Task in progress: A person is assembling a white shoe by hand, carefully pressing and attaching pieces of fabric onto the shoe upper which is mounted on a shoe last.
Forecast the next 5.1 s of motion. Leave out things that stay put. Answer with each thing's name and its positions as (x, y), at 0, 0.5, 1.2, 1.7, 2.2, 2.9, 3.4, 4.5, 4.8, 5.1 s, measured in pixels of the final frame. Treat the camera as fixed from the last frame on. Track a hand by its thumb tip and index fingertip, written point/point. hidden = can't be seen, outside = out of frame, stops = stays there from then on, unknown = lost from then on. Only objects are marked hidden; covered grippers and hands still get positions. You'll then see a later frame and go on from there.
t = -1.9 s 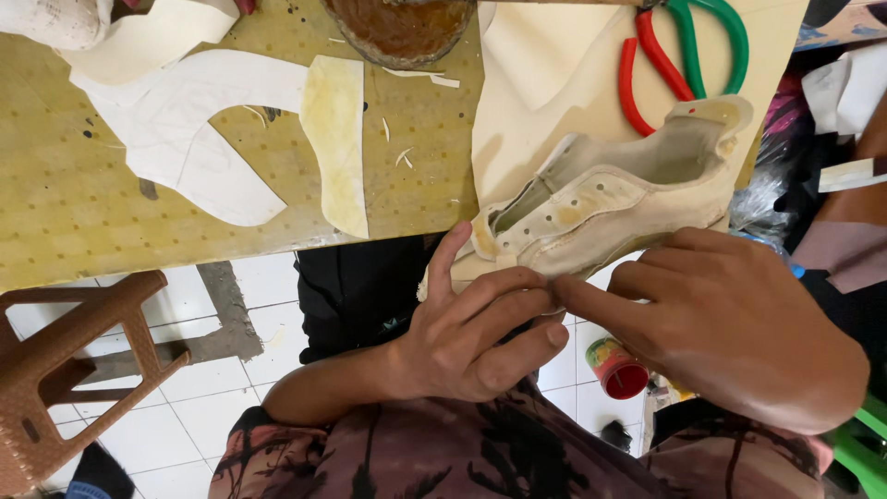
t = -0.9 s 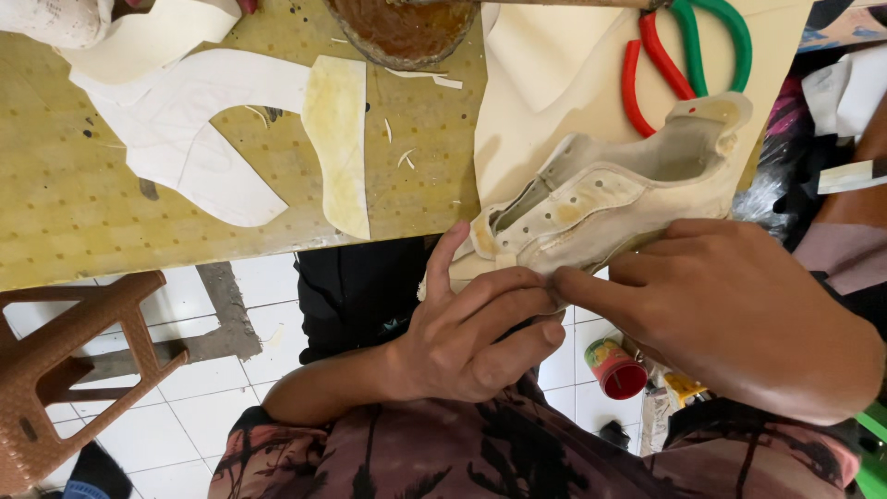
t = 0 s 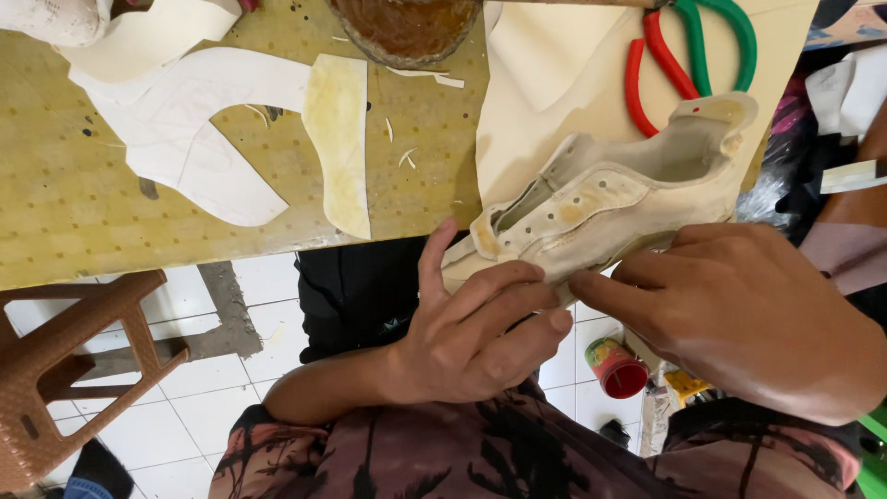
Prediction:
white unfinished shoe: (599, 205) (600, 207) (601, 209) (607, 208) (598, 208) (591, 217) (592, 217) (597, 226) stops
left hand: (562, 322)/(560, 329) (591, 303)/(604, 291) (580, 301)/(591, 305) (558, 294)/(557, 305) (586, 300)/(556, 290) (590, 304)/(562, 291) (585, 285)/(562, 295) (588, 293)/(562, 310) (585, 293)/(561, 313) (566, 291)/(567, 312)
right hand: (621, 320)/(592, 289) (629, 308)/(630, 299) (644, 279)/(678, 288) (657, 280)/(678, 271) (656, 274)/(670, 265) (654, 276)/(664, 262) (659, 286)/(668, 273) (669, 326)/(599, 288) (661, 327)/(610, 298) (653, 321)/(628, 306)

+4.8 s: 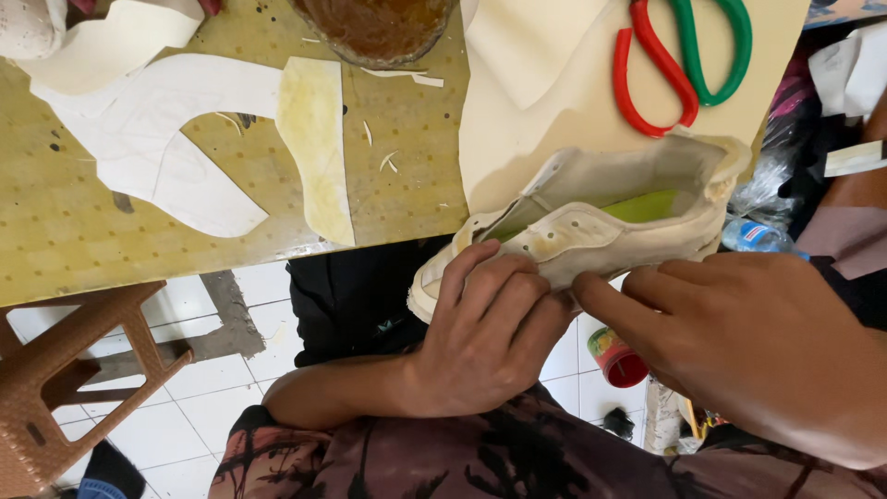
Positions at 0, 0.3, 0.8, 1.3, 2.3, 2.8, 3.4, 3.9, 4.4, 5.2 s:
white unfinished shoe: (585, 229) (588, 232) (586, 233) (584, 230) (582, 226) (582, 221) (583, 220) (588, 223) (585, 207) (581, 277)
left hand: (574, 297)/(550, 318) (554, 297)/(556, 317) (566, 302)/(555, 321) (561, 300)/(549, 331) (570, 292)/(578, 301) (568, 288)/(575, 307) (592, 272)/(597, 289) (588, 294)/(584, 293) (563, 286)/(549, 286) (534, 364)/(518, 351)
right hand: (656, 326)/(603, 297) (647, 321)/(621, 306) (648, 316)/(623, 298) (662, 320)/(628, 290) (660, 332)/(624, 282) (670, 316)/(633, 280) (669, 323)/(636, 282) (647, 301)/(652, 263) (679, 266)/(653, 281) (645, 340)/(678, 308)

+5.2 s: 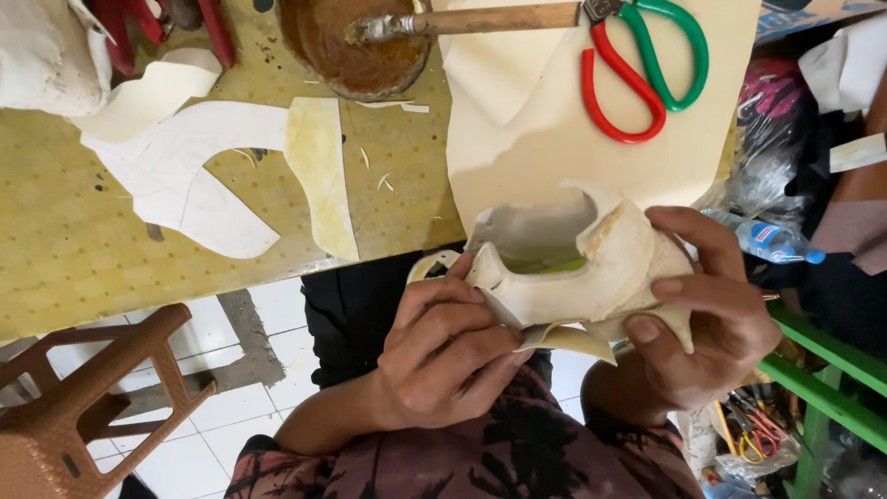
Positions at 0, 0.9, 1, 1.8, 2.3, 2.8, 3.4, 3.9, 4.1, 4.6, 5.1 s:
white unfinished shoe: (571, 270) (570, 311) (569, 311) (570, 323) (568, 324) (564, 320) (559, 324) (556, 322) (555, 318) (551, 315) (546, 313)
left hand: (531, 353)/(516, 342) (520, 375)/(522, 370) (527, 373)/(526, 372) (525, 382)/(542, 393) (528, 394)/(554, 396) (519, 377)/(557, 399) (530, 402)/(552, 406) (518, 396)/(556, 412) (532, 394)/(552, 404) (523, 399)/(562, 408) (503, 407)/(534, 395)
right hand: (639, 328)/(666, 294) (653, 379)/(688, 414) (641, 376)/(682, 419) (634, 413)/(685, 444) (662, 434)/(683, 450) (641, 413)/(677, 442) (627, 432)/(669, 446) (606, 413)/(666, 439) (615, 397)/(665, 437) (594, 396)/(656, 425) (590, 393)/(643, 423)

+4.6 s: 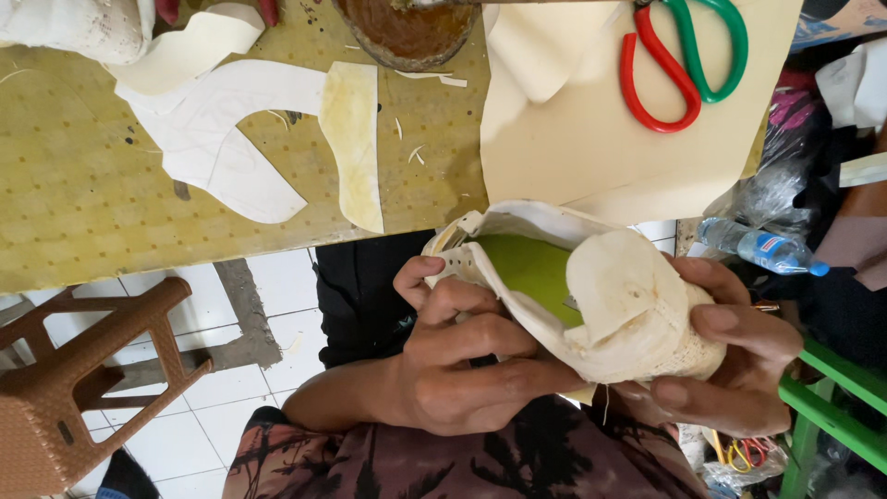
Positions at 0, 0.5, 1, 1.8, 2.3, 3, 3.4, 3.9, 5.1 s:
white unfinished shoe: (575, 294) (571, 291) (578, 281) (574, 270) (564, 254) (549, 231) (535, 195) (544, 123) (546, 56)
left hand: (547, 371)/(585, 382) (529, 376)/(557, 369) (534, 370)/(547, 358) (519, 334)/(516, 321) (534, 310)/(506, 296) (509, 300)/(473, 240) (511, 261)/(514, 191) (546, 188)/outside (483, 313)/(457, 209)
right hand: (610, 379)/(675, 406) (607, 375)/(661, 404) (619, 355)/(729, 362) (584, 327)/(613, 326) (572, 310)/(613, 327) (600, 277)/(608, 289) (624, 334)/(740, 322) (565, 164)/(573, 128) (659, 154)/(714, 104)

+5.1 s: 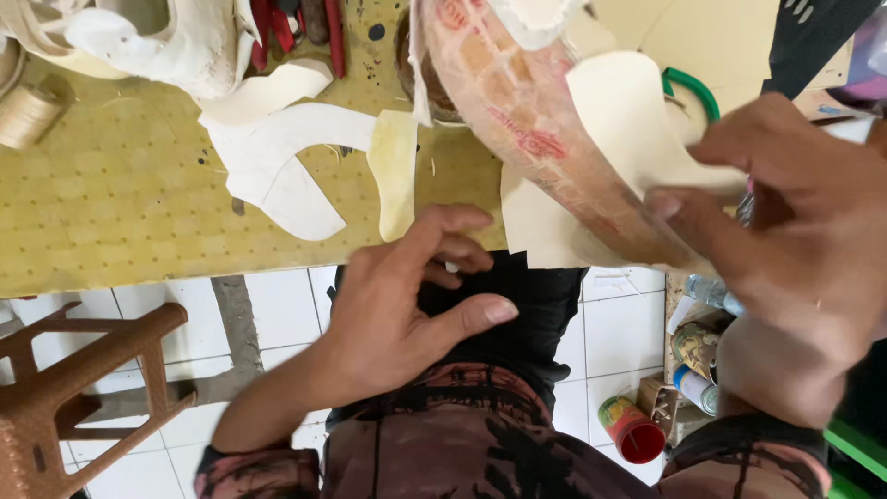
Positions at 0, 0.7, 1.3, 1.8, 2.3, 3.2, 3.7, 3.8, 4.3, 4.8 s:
white unfinished shoe: (561, 118) (496, 271) (484, 250) (489, 230) (464, 225) (462, 229) (465, 243) (463, 259) (498, 228) (516, 237)
left hand: (510, 317)/(487, 232) (334, 202)/(451, 226) (336, 185)/(422, 209) (336, 166)/(432, 184) (337, 170)/(413, 177) (350, 186)/(416, 194) (359, 173)/(463, 180) (340, 214)/(473, 174) (446, 233)/(449, 249) (450, 225)/(460, 254)
right hand: (652, 197)/(693, 162) (564, 305)/(526, 311) (511, 294)/(506, 312) (554, 353)/(553, 329) (492, 315)/(522, 304) (490, 268)/(482, 285) (515, 283)/(509, 286) (518, 302)/(532, 292) (550, 289)/(563, 275) (552, 307)/(558, 287)

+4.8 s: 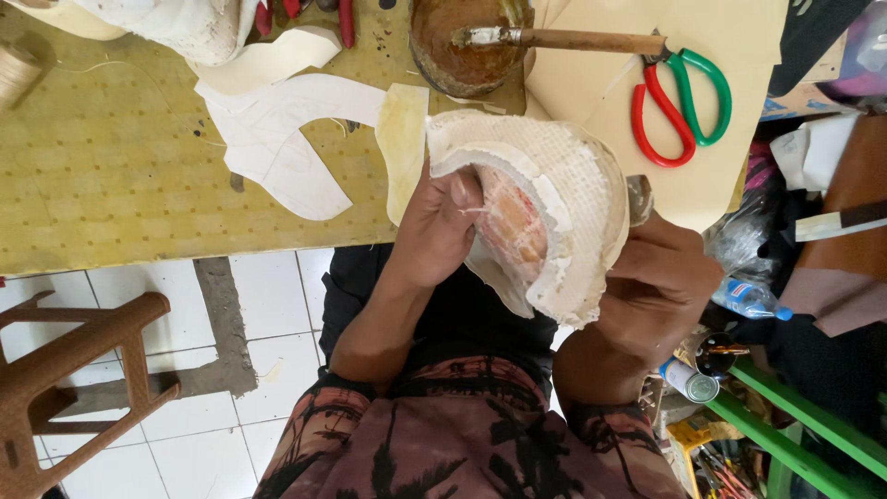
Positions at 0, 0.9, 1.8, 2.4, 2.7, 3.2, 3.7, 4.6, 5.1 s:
white unfinished shoe: (534, 211) (522, 217) (532, 221) (526, 239) (522, 248) (528, 264) (524, 276) (519, 266) (524, 255)
left hand: (466, 197)/(472, 230) (460, 211)/(472, 242) (462, 204)/(468, 238) (470, 236)/(467, 191) (481, 241)/(453, 181) (472, 254)/(524, 206) (450, 266)/(524, 235) (478, 248)/(472, 238) (460, 245)/(506, 194)
right hand: (571, 282)/(578, 261) (584, 278)/(592, 283) (562, 322)/(569, 348) (570, 319)/(696, 335) (556, 329)/(706, 284) (563, 321)/(735, 291) (602, 324)/(787, 272) (554, 295)/(754, 201) (588, 281)/(771, 176)

